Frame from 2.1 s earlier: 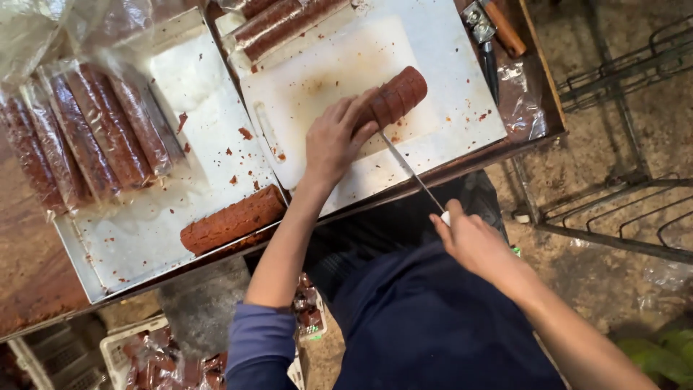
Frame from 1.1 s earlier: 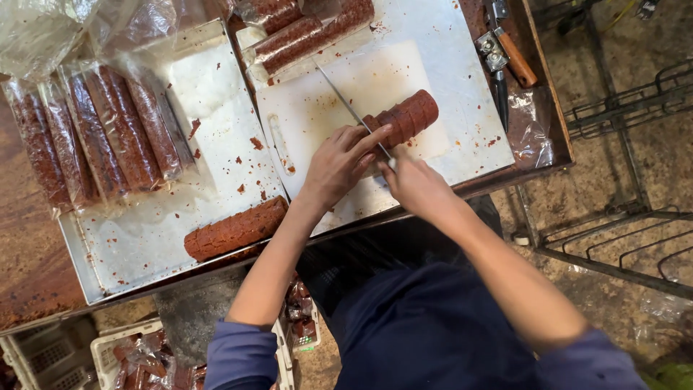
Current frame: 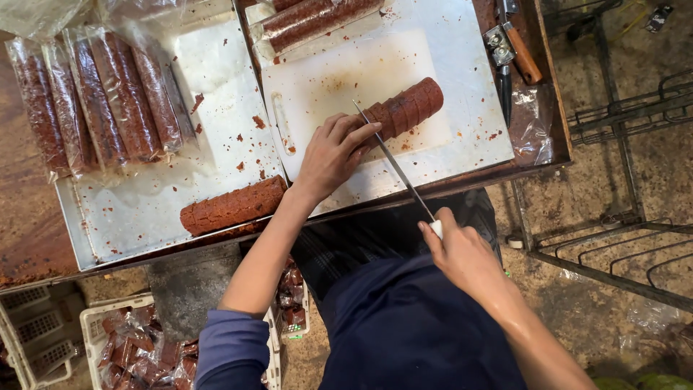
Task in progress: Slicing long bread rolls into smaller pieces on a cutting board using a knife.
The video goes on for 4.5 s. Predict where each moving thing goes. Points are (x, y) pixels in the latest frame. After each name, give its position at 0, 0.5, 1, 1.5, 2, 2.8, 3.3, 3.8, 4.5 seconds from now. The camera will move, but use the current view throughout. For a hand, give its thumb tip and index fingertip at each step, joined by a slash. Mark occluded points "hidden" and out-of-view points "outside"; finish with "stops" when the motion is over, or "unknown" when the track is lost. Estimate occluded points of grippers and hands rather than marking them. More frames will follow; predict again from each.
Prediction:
white-handled knife: (404, 180) (367, 125) (399, 189) (395, 180) (351, 126) (389, 184) (380, 185) (333, 128) (439, 192)
left hand: (367, 146)/(378, 124) (367, 143)/(378, 124) (366, 140)/(367, 114) (358, 154)/(362, 130) (356, 150)/(363, 126) (352, 159)/(344, 136) (353, 159)/(353, 142) (346, 157)/(347, 142) (341, 165)/(325, 139)
right hand: (427, 229)/(437, 231) (381, 169)/(392, 163) (408, 224)/(421, 226) (417, 231)/(430, 230) (367, 165)/(377, 161) (408, 236)/(422, 232) (403, 235)/(415, 235) (350, 164)/(363, 159) (445, 232)/(458, 233)

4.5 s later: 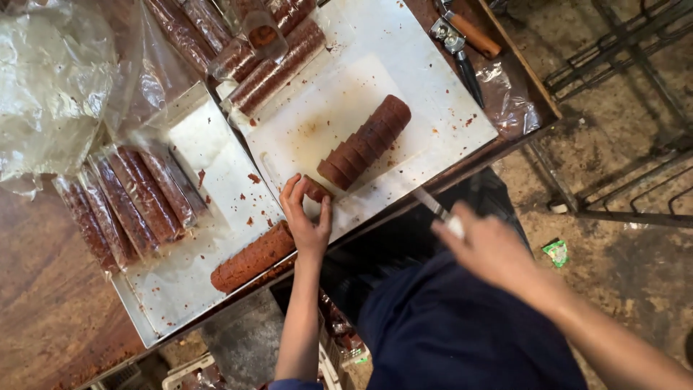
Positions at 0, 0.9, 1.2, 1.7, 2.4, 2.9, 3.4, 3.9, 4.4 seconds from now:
white-handled knife: (420, 195) (395, 95) stops
brown bread roll: (361, 147) (368, 146) (336, 174) (230, 247) (240, 244) (236, 239) stops
brown bread roll: (253, 19) (253, 19) (253, 19) (253, 19) (253, 19) (273, 48) (342, 82) (411, 116) (402, 118)
clear plastic roll wrapper: (257, 26) (257, 26) (257, 26) (257, 26) (257, 26) (276, 52) (345, 80) (415, 109) (402, 112)
left hand: (327, 196)/(304, 179) (348, 199)/(330, 154) (323, 209)/(302, 173) (210, 261)/(207, 234) (226, 234)/(233, 226) (257, 74)/(235, 58) unknown
right hand: (437, 231)/(455, 226) (402, 156)/(389, 97) (369, 175)/(360, 122) (279, 227)/(262, 206) (384, 176)/(370, 172) (406, 162)/(400, 163) (408, 159)/(402, 162) (421, 128)/(392, 132) (426, 129)/(406, 125)

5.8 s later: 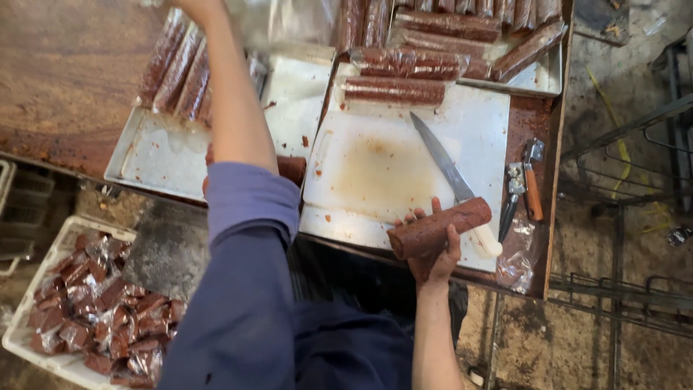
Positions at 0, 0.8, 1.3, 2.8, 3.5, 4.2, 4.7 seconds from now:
white-handled knife: (456, 180) (456, 180) (456, 180) (454, 183) (439, 210) (426, 219) (416, 179)
brown bread roll: (439, 227) (423, 224) (421, 223) (380, 188) stops
right hand: (451, 228)/(434, 201) (436, 225)/(420, 202) (435, 222)/(419, 200) (467, 229)/(486, 204) (435, 252)/(443, 249) (424, 268)/(435, 262) (412, 219)/(422, 223)

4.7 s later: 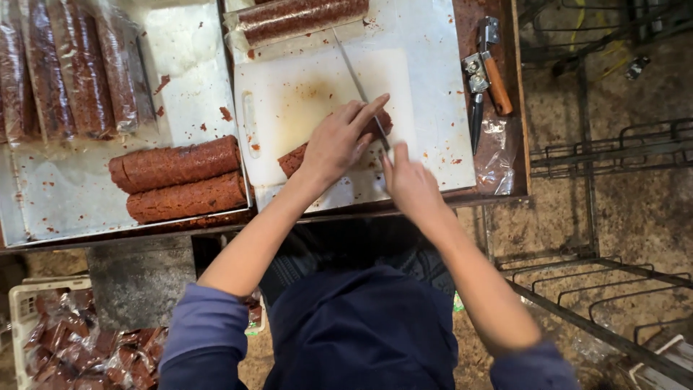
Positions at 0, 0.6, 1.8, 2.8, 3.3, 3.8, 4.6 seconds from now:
white-handled knife: (372, 113) (407, 188) (374, 154) (382, 185) (349, 125) (390, 204) (365, 177)
left hand: (372, 136)/(386, 97) (360, 152)/(380, 112) (360, 148)/(378, 113) (351, 152)/(367, 120) (351, 149)/(361, 119) (342, 157)/(353, 124) (337, 156)/(354, 125)
right hand: (382, 162)/(395, 160) (416, 230)/(430, 224) (381, 199)/(394, 194) (393, 236)/(409, 235) (357, 176)/(371, 174) (400, 256)/(413, 257) (373, 225)/(389, 223)

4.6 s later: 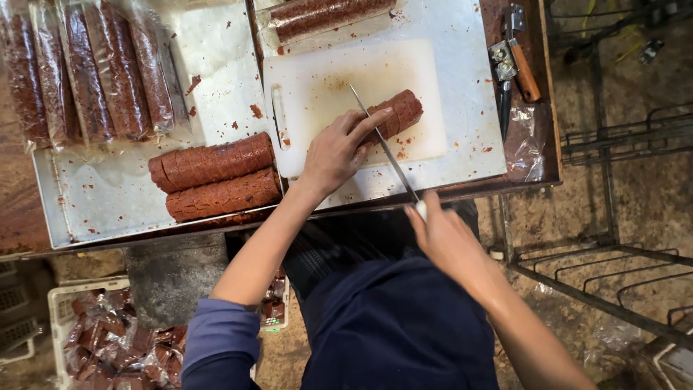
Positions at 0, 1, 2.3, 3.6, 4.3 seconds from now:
white-handled knife: (395, 165) (415, 203) (402, 207) (388, 203) (375, 190)
left hand: (368, 145)/(387, 112) (363, 151)/(374, 122) (365, 144)/(364, 114) (348, 148)/(346, 124) (344, 161)/(348, 142)
right hand: (408, 212)/(422, 210) (430, 254)/(443, 256) (413, 254)/(426, 255) (395, 239)/(409, 240) (392, 240)/(409, 246)

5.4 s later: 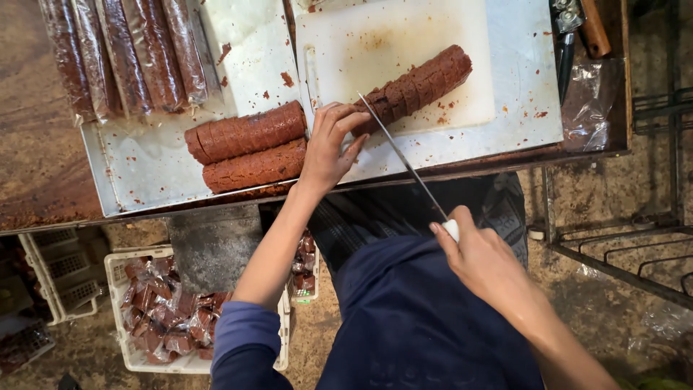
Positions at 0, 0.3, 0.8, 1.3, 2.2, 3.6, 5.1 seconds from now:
white-handled knife: (414, 173) (408, 178) (353, 112) (405, 181) (485, 56) stops
bunch of plastic-wrapped bread rolls: (181, 52) (181, 52) (181, 52) (181, 52) (181, 52) outside outside
left hand: (368, 133)/(369, 111) (367, 134)/(366, 111) (362, 129)/(363, 101) (354, 126)/(341, 97) (379, 144)/(375, 92) (248, 22)/outside (364, 138)/(346, 96)
right hand: (438, 230)/(451, 232) (433, 232)/(447, 235) (368, 146)/(381, 142) (430, 232)/(442, 236) (473, 113)/(484, 59) (459, 135)/(481, 104) (424, 111)/(432, 49)

